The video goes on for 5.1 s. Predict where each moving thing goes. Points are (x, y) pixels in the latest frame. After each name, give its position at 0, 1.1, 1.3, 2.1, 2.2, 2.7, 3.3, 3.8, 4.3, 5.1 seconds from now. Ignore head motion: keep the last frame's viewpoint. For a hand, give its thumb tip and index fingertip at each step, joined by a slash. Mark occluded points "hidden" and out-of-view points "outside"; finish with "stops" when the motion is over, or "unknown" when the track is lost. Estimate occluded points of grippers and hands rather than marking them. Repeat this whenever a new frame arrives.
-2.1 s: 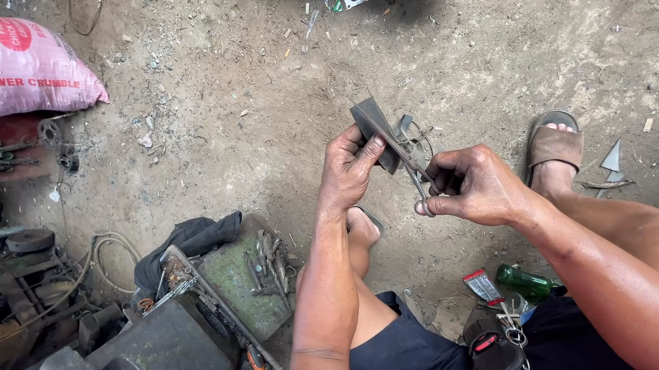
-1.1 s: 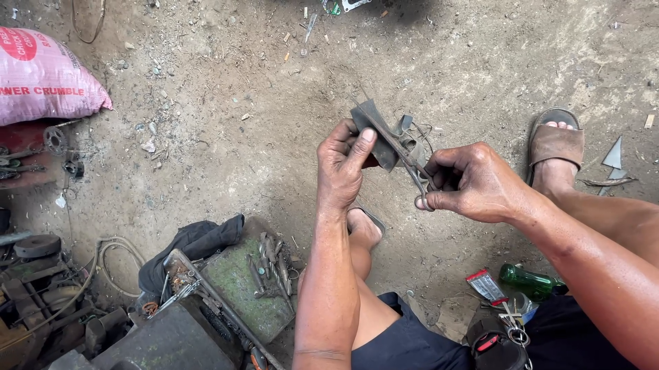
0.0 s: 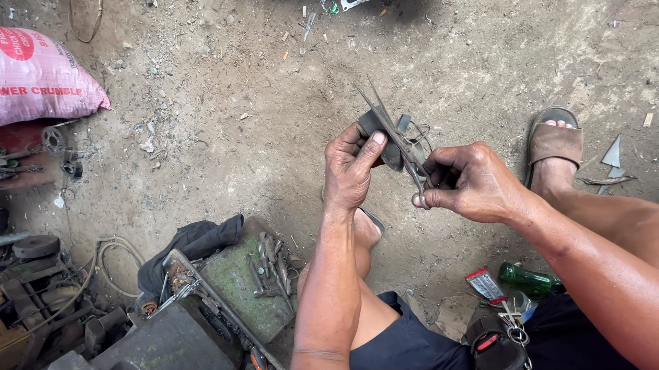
long metal scissors: (403, 149) (405, 151) (405, 150) (404, 150) (407, 150) (405, 142) (545, 109) (551, 89) (559, 66) (500, 100)
long dark rubber strip: (381, 136) (389, 146) (389, 146) (393, 152) (396, 154) (394, 150) (271, 164) (258, 295) (113, 243) (401, 153)
left hand: (385, 133)/(387, 135) (388, 135)/(387, 137) (388, 135)/(387, 137) (387, 133)/(386, 132) (390, 136)/(388, 135) (390, 133)/(389, 132) (139, 203)/(158, 198) (180, 283)/(195, 277) (201, 156)/(212, 151) (338, 140)/(338, 142)
right hand: (422, 200)/(426, 183) (421, 203)/(428, 183) (424, 201)/(429, 184) (420, 202)/(425, 183) (420, 201)/(426, 181) (424, 190)/(426, 177) (552, 88)/(558, 90) (549, 107)/(566, 101) (528, 119)/(530, 101) (472, 156)/(484, 133)

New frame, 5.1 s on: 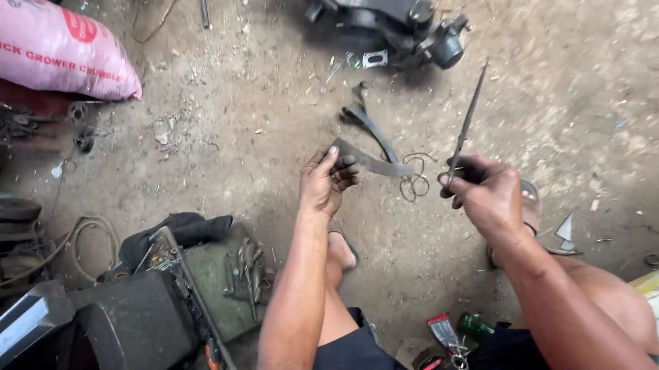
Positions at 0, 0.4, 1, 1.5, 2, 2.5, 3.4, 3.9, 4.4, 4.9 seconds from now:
long metal scissors: (461, 140) (444, 144) (431, 146) (405, 158) (419, 152) (420, 150) (469, 132) (482, 160) (506, 138) (449, 130)
long dark rubber strip: (383, 164) (387, 150) (375, 138) (362, 146) (376, 155) (383, 157) (374, 117) (349, 89) (380, 63) (436, 121)
left hand: (337, 149)/(336, 151) (341, 151)/(340, 152) (305, 141)/(321, 140) (336, 148)/(328, 132) (324, 148)/(328, 148) (324, 175)/(318, 157) (326, 150)/(324, 146) (376, 117)/(355, 109) (365, 82)/(368, 72) (369, 178)/(384, 168)
right hand: (436, 178)/(448, 164) (428, 175)/(434, 162) (419, 184)/(425, 164) (400, 205)/(402, 186) (410, 194)/(413, 178) (410, 192)/(415, 177) (443, 171)/(447, 163) (464, 197)/(465, 181) (476, 172)/(484, 165) (421, 166)/(432, 146)

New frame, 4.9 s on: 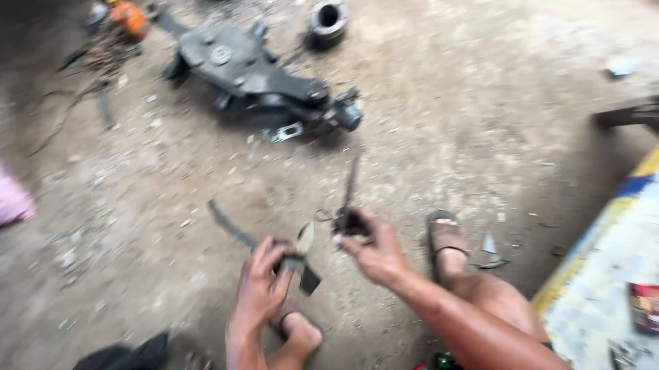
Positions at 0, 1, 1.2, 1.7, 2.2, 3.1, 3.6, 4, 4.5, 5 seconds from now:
long metal scissors: (347, 200) (335, 189) (338, 185) (301, 234) (304, 233) (298, 232) (284, 271) (289, 274) (284, 271) (283, 269)
long dark rubber strip: (295, 260) (287, 245) (251, 249) (191, 244) (153, 252) (99, 261) (148, 255) (188, 252) stops
left hand: (287, 267)/(298, 253) (328, 258)/(328, 258) (293, 247)/(296, 238) (253, 245)/(240, 219) (225, 259)/(217, 232) (226, 258)/(212, 232) (226, 254)/(195, 214) (250, 259)/(214, 211) (250, 260)/(220, 211) (254, 259)/(220, 207)
right hand: (333, 239)/(337, 218) (324, 219)/(328, 203) (325, 222)/(328, 204) (311, 279)/(306, 246) (305, 280)/(300, 248) (304, 280)/(300, 250) (301, 311)/(295, 279) stops

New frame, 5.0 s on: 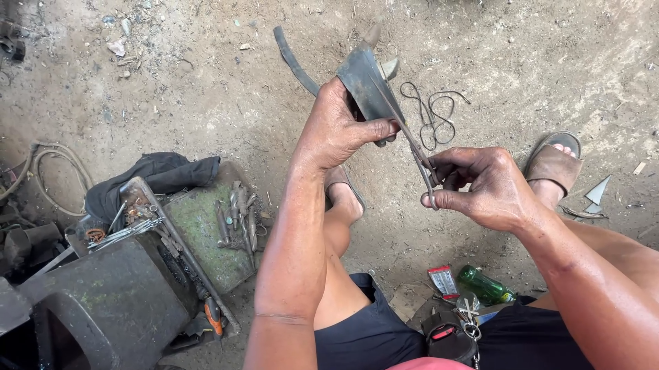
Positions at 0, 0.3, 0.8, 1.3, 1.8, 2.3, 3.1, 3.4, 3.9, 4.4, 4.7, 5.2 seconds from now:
long dark rubber strip: (367, 86) (363, 86) (370, 87) (374, 84) (378, 84) stops
left hand: (400, 126)/(377, 28) (401, 120)/(386, 77) (403, 123)/(386, 56) (404, 118)/(387, 35) (414, 123)/(402, 44) (428, 129)/(418, 52) (415, 121)/(394, 36) (418, 123)/(398, 36) (422, 125)/(405, 34) (422, 120)/(405, 37) (423, 122)/(406, 32) (426, 126)/(409, 34)

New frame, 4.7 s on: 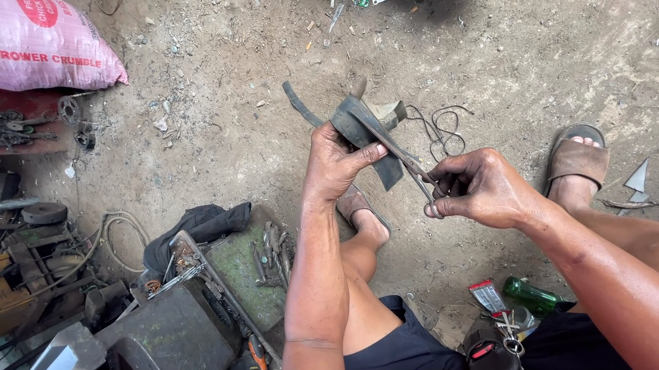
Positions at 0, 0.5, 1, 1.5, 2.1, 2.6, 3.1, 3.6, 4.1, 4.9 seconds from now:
left hand: (398, 149)/(368, 80) (401, 151)/(371, 80) (392, 147)/(374, 96) (395, 150)/(372, 91) (386, 139)/(375, 97) (398, 143)/(373, 84) (398, 148)/(374, 92) (392, 137)/(373, 97) (386, 145)/(367, 107) (384, 139)/(359, 84)

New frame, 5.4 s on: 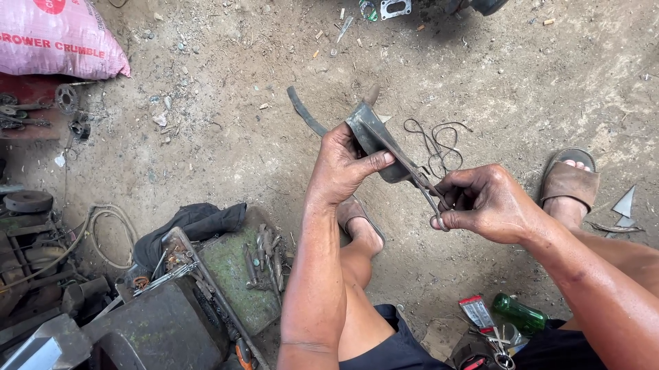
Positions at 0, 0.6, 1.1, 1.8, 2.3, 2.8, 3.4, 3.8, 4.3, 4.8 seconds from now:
left hand: (396, 158)/(381, 103) (402, 159)/(388, 108) (403, 163)/(386, 103) (401, 161)/(383, 101) (409, 166)/(393, 101) (397, 153)/(387, 113) (404, 154)/(384, 96) (408, 162)/(393, 106) (394, 149)/(384, 126) (403, 152)/(378, 91)

